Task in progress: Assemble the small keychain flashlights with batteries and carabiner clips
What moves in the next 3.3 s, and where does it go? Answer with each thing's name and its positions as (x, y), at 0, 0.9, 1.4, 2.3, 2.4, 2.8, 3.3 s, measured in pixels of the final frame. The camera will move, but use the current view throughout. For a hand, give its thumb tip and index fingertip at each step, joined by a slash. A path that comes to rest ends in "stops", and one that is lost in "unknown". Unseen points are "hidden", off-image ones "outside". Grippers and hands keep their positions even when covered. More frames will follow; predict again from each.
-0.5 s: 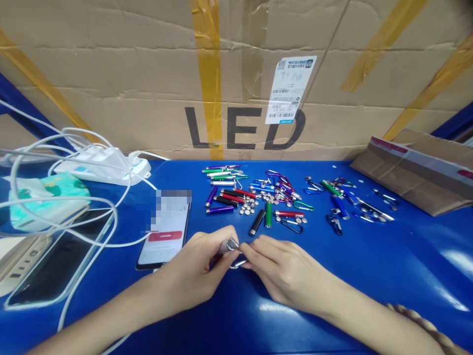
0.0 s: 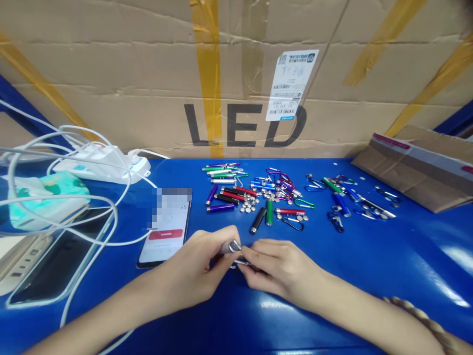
silver keychain flashlight with carabiner clip: (232, 248) (232, 264) (221, 204) (232, 157) (232, 158) (231, 163) (222, 165)
left hand: (237, 249)/(228, 265) (239, 286)/(219, 282) (246, 209)/(218, 217) (236, 159)/(237, 153) (236, 160)/(237, 155) (237, 164)/(238, 157) (261, 228)/(260, 220)
right hand: (241, 266)/(240, 267) (248, 263)/(240, 262) (267, 215)/(272, 239) (286, 200)/(289, 223) (289, 197)/(292, 217) (339, 162)/(327, 163) (292, 223)/(286, 211)

